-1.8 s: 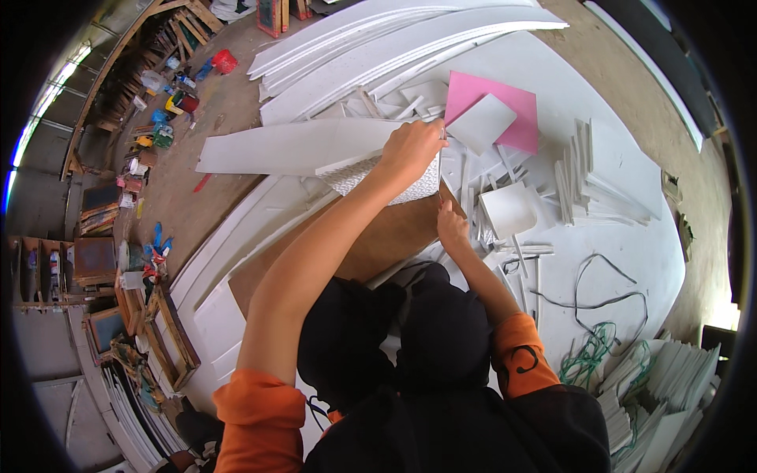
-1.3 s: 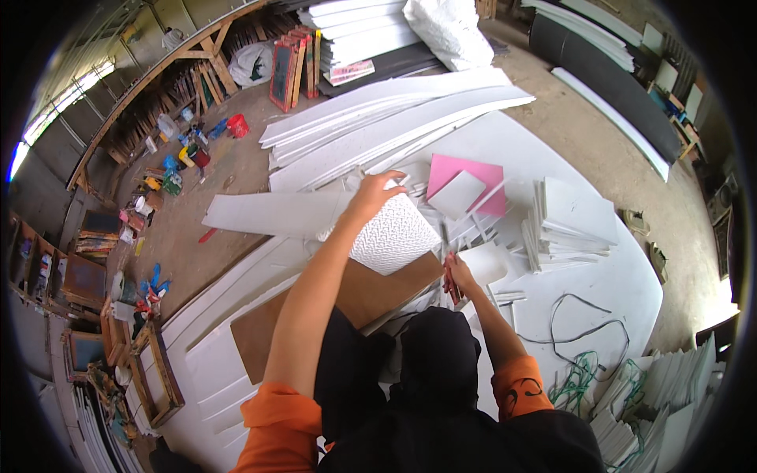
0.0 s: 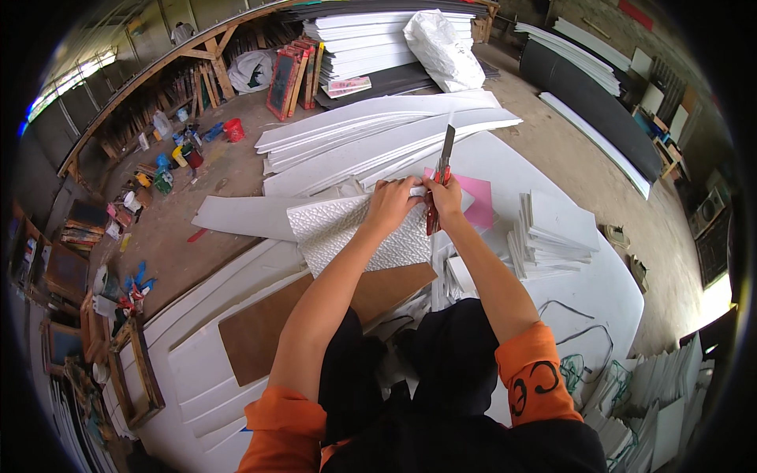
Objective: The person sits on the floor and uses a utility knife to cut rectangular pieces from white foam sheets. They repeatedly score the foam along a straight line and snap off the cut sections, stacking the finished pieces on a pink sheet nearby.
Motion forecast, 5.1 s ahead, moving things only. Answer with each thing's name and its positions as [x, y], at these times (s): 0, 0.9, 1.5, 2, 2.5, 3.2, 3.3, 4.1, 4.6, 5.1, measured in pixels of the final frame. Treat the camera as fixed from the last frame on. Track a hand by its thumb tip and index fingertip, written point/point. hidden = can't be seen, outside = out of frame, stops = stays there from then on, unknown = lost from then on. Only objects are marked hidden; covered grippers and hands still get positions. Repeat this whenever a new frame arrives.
red utility knife: [440, 183] [456, 203] [461, 208] [437, 247] [442, 257] stops
textured white foam rectangle: [355, 236] [336, 230] [401, 222] [382, 232] [472, 199] [575, 257] [568, 235] [562, 218] stops
long tapered white foam sheet: [260, 216] [260, 216] [260, 216] [260, 216] [260, 216] [260, 216] [260, 216] [260, 216] [260, 216] [298, 177]
thin white foam offcut: [419, 190] [480, 187] hidden hidden hidden hidden hidden hidden hidden hidden
left hand: [420, 199]/[417, 184] [407, 208]/[406, 197] [374, 177]/[369, 167] [335, 242]/[328, 238] [416, 210]/[413, 191] [532, 219]/[547, 208] [530, 212]/[529, 187] [428, 263]/[427, 236] [362, 261]/[353, 241] [359, 248]/[350, 228]
right hand: [425, 178]/[433, 181] [444, 196]/[451, 198] [459, 220]/[467, 217] [438, 251]/[444, 242] [527, 235]/[529, 227] [608, 290]/[603, 287] [600, 273]/[600, 270] [510, 301]/[512, 294] [413, 249]/[418, 242] [397, 213]/[410, 209]

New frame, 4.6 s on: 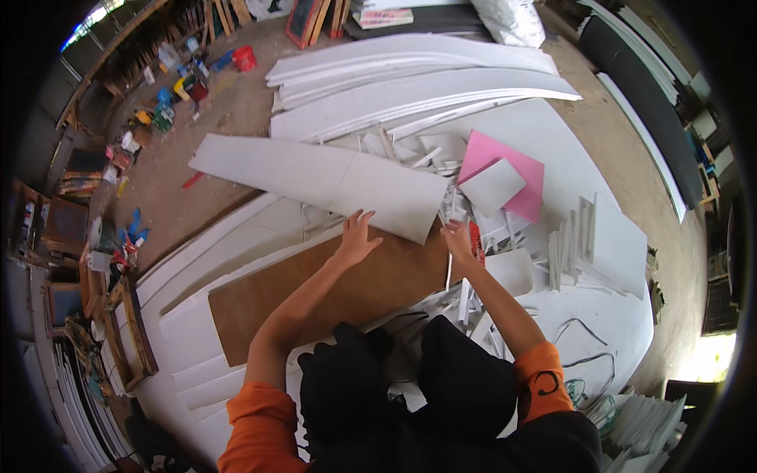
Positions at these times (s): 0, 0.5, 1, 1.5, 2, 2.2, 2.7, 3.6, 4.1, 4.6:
red utility knife: [475, 238] [475, 238] [475, 238] [475, 238] [475, 238] [475, 238] [471, 235] [469, 238] [463, 238] [462, 229]
long tapered white foam sheet: [322, 177] [326, 179] [336, 168] [397, 208] [380, 196] [374, 214] [361, 226] [353, 232] stops
left hand: [377, 240]/[369, 212] [375, 223]/[367, 197] [318, 170]/[285, 125] [334, 183]/[321, 129] [413, 188]/[406, 162] [424, 196]/[418, 174] [431, 208]/[426, 190] [442, 195]/[422, 198] stops
right hand: [440, 230]/[447, 220] [429, 185]/[445, 181] [494, 167]/[508, 145] [608, 236]/[614, 201] [556, 212]/[575, 206] [520, 242]/[534, 234] [471, 246]/[479, 236] [471, 259]/[478, 262] [462, 259]/[471, 259] [464, 255]/[469, 250]

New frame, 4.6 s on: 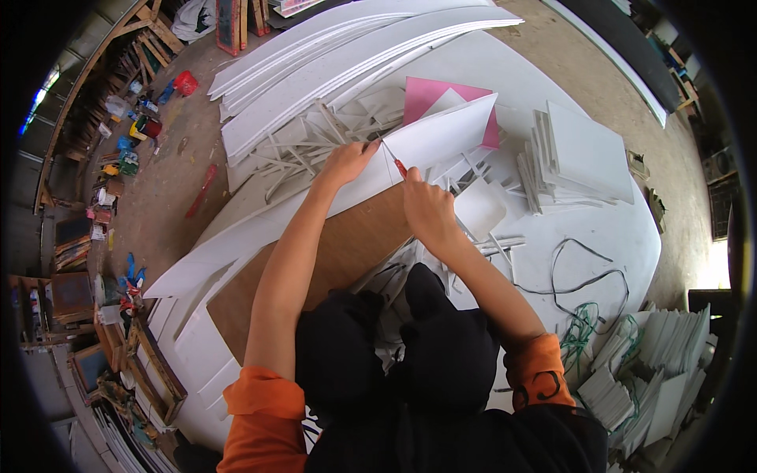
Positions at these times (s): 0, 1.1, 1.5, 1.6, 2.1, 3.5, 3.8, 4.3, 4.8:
left hand: [378, 142]/[367, 153] [382, 150]/[373, 157] [388, 148]/[373, 155] [390, 146]/[371, 154] [391, 142]/[365, 160] [392, 150]/[385, 139] [389, 146]/[382, 138] [397, 156]/[389, 146] [396, 159]/[384, 150]
right hand: [415, 195]/[417, 189] [406, 188]/[414, 180] [399, 184]/[407, 173] [398, 186]/[407, 179] [394, 173]/[406, 177] [401, 184]/[407, 174] [406, 190]/[414, 186] [404, 190]/[407, 184] [400, 186]/[409, 183]

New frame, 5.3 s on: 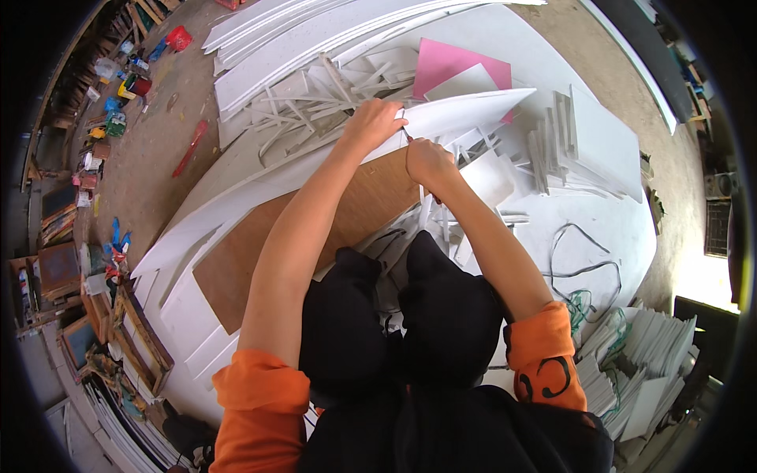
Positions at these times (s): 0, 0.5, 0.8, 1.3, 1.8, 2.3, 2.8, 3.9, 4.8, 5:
red utility knife: [410, 141] [403, 137] [410, 152] [403, 145] [411, 156] [407, 151] [406, 155] [406, 159] [401, 155] [404, 163]
left hand: [407, 123]/[397, 109] [404, 128]/[394, 116] [404, 126]/[394, 119] [406, 131]/[400, 116] [408, 127]/[398, 122] [411, 129]/[400, 124] [408, 123]/[396, 120] [407, 115]/[393, 112] [396, 106]/[384, 101] [396, 105]/[383, 99]
right hand: [412, 157]/[418, 155] [408, 161]/[414, 149] [415, 172]/[423, 164] [406, 161]/[414, 157] [413, 169]/[421, 171] [408, 162]/[414, 163] [406, 163]/[414, 167] [409, 171]/[414, 170] [401, 169]/[412, 169] [404, 177]/[415, 178]

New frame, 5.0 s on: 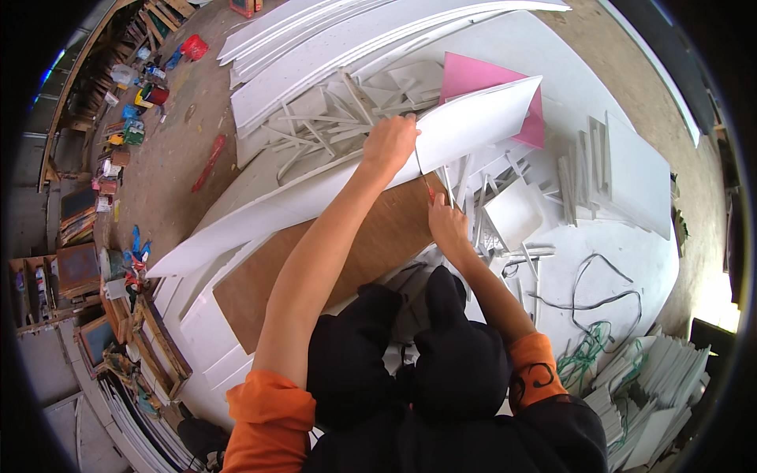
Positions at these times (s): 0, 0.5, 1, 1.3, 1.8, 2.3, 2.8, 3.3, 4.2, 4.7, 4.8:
red utility knife: [429, 192] [423, 182] [426, 170] [427, 180] [434, 167] [428, 179] [417, 170] [460, 155] [528, 103] [544, 63] [537, 82]
long tapered white foam sheet: [335, 189] [329, 182] [328, 172] [316, 182] [264, 199] [268, 202] [265, 204] [273, 172] [208, 271] stops
textured white foam rectangle: hidden hidden hidden hidden [450, 103] [450, 103] [450, 103] [450, 103] [447, 19] [429, 65] [424, 82]
left hand: [421, 134]/[407, 126] [413, 126]/[400, 115] [410, 117]/[394, 108] [403, 129]/[397, 118] [399, 135]/[393, 123] [400, 139]/[394, 126] [383, 140]/[377, 127] [360, 121]/[358, 93] [340, 16]/[350, 6] [461, 161]/[494, 119] [473, 188]/[493, 139]
right hand: [430, 207]/[441, 208] [422, 195]/[432, 195] [428, 181]/[435, 184] [426, 193]/[438, 192] [432, 184]/[445, 182] [430, 193]/[441, 189] [418, 179]/[427, 181] [442, 152]/[450, 157] [502, 105]/[513, 103] [511, 47]/[503, 57] [492, 74]/[500, 78]

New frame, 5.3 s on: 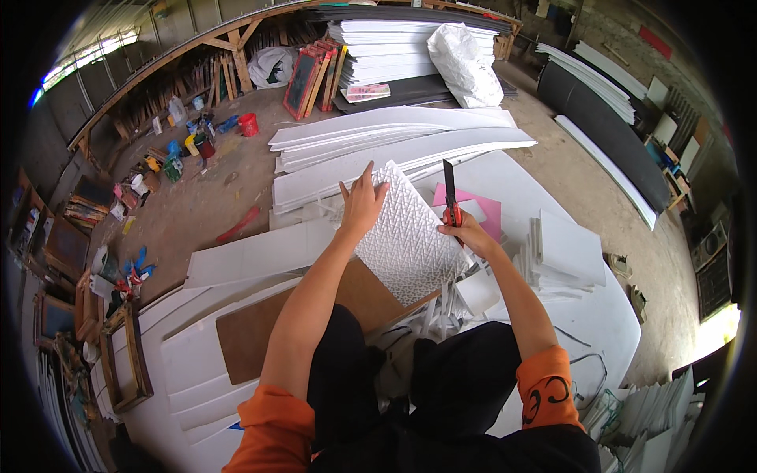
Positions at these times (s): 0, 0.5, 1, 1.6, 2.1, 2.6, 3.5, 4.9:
red utility knife: [452, 209] [453, 223] [449, 239] [445, 244] [441, 243] [439, 251] [444, 264] [442, 271]
textured white foam rectangle: [405, 234] [367, 237] [380, 242] [378, 244] [377, 245] [383, 252] stops
left hand: [386, 186]/[370, 166] [394, 210]/[394, 194] [406, 217]/[406, 204] [403, 216]/[406, 200] [403, 216]/[407, 202] [412, 228]/[415, 211] [418, 235]/[420, 220] [436, 229]/[429, 218]
right hand: [438, 228]/[444, 221] [445, 221]/[453, 227] [443, 223]/[448, 243] [439, 229]/[444, 250] [436, 228]/[439, 249] [428, 220]/[429, 238] [435, 240]/[436, 248] [429, 238]/[433, 249]

